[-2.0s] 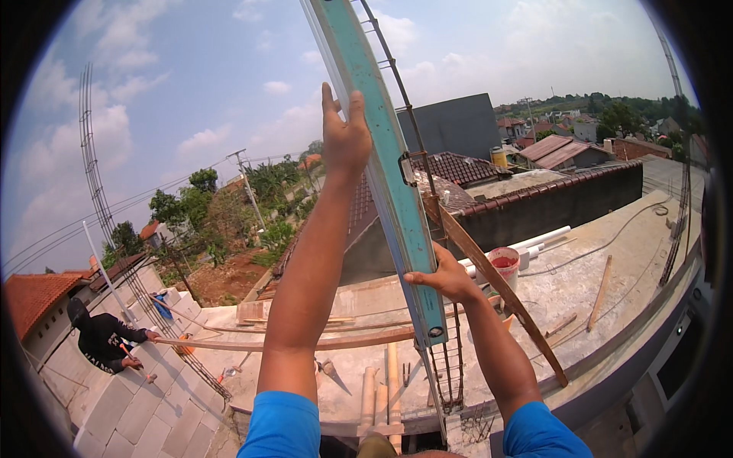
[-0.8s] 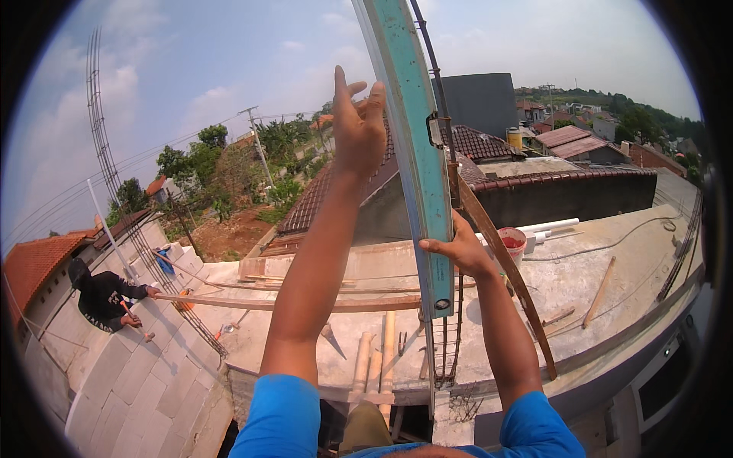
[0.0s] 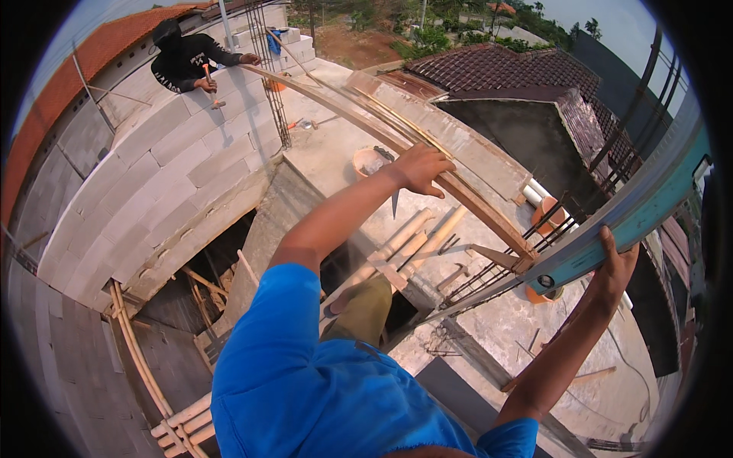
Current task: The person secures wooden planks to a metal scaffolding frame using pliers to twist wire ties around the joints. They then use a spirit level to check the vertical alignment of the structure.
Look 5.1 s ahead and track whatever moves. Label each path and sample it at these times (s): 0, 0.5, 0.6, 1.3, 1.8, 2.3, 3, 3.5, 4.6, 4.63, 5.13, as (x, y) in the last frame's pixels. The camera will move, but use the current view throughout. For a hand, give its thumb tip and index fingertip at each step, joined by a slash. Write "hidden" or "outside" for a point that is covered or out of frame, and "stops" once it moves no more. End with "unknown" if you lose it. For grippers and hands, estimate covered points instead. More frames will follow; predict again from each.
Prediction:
turquoise spirit level: (659, 195) (669, 189) (668, 188) (671, 192) (669, 188) (664, 137) (666, 133) (663, 134) (670, 186) stops
left hand: (441, 197)/(450, 171) (438, 187)/(438, 176) (438, 187)/(438, 176) (440, 189)/(438, 178) (438, 188)/(437, 177) (438, 190)/(431, 178) (439, 189)/(432, 176) (439, 189)/(432, 176) (438, 191)/(439, 180) stops
right hand: (604, 227)/(615, 214) (602, 229)/(614, 217) (601, 230)/(614, 216) (604, 231)/(616, 218) (601, 229)/(614, 217) (590, 228)/(607, 201) (593, 226)/(608, 201) (591, 224)/(607, 203) (602, 231)/(614, 218) stops

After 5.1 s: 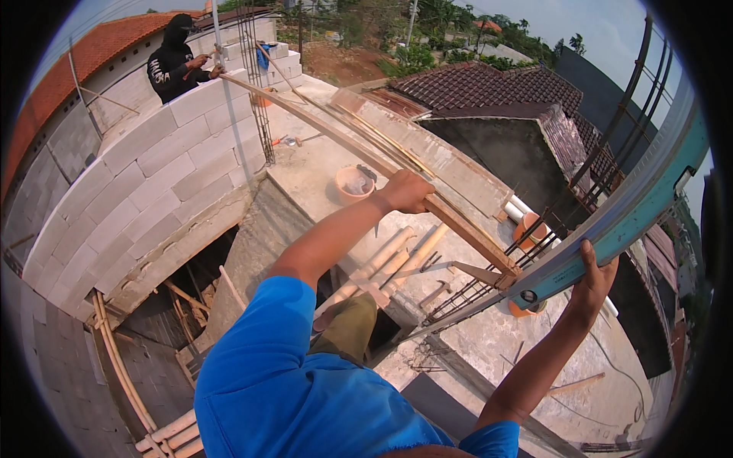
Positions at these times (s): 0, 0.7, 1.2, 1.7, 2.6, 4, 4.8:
turquoise spirit level: (653, 192) (659, 201) (622, 233) (618, 233) (657, 161) (647, 153) (652, 162)
right hand: (586, 241)/(597, 228) (588, 247)/(599, 232) (581, 242)/(592, 225) (583, 241)/(592, 226) (574, 240)/(588, 221) stops

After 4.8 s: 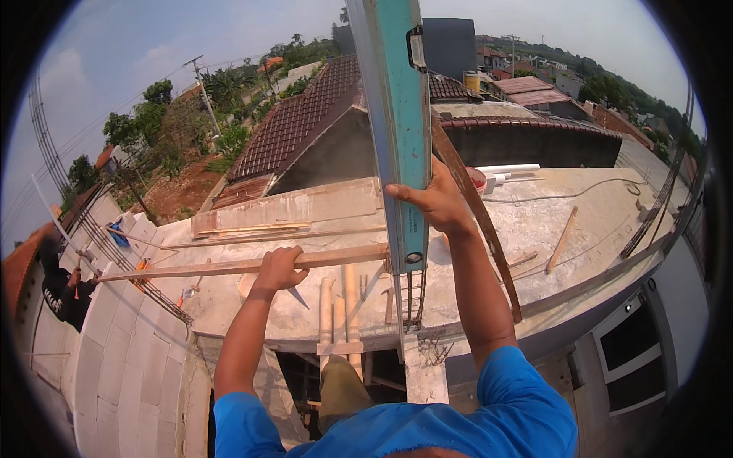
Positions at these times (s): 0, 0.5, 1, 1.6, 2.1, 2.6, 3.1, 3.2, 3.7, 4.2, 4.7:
turquoise spirit level: (401, 63) (420, 155) (419, 159) (408, 62) (395, 61) (393, 61) (392, 60) stops
long wooden plank: (246, 267) (270, 263) (270, 263) (250, 266) stops
left hand: (306, 269)/(298, 259) (385, 283)/(371, 235) (390, 282)/(382, 243) (384, 275)/(381, 244) (388, 275)/(383, 242) stops

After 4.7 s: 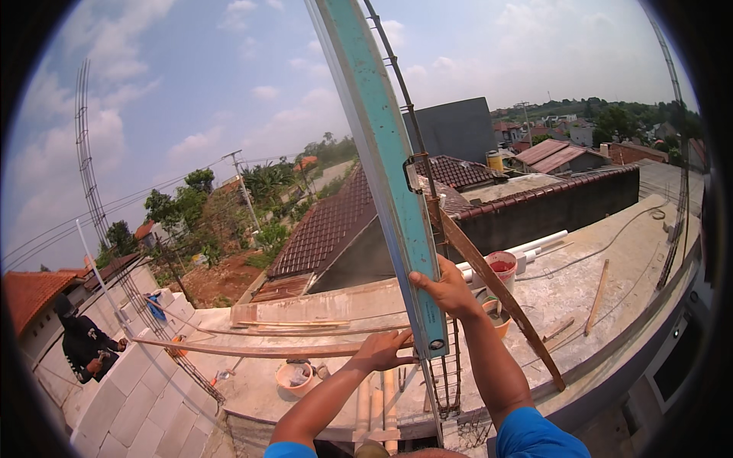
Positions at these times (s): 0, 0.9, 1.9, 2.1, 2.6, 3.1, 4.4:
turquoise spirit level: (396, 177) (396, 179) (421, 211) (424, 225) (429, 295) (449, 285) hidden
long wooden plank: (287, 353) (287, 352) (306, 350) stops
left hand: (416, 360)/(414, 329) (415, 365)/(411, 328) (410, 364)/(403, 325) (406, 363)/(402, 326) (398, 357)/(393, 323) (380, 379)/(362, 356) (369, 421)/(362, 415)
right hand: (410, 275)/(412, 261) (410, 278)/(413, 260) (409, 252)/(419, 230) (408, 253)/(418, 233) (412, 246)/(419, 213) (435, 236)/(451, 207) (385, 406)/(386, 405)

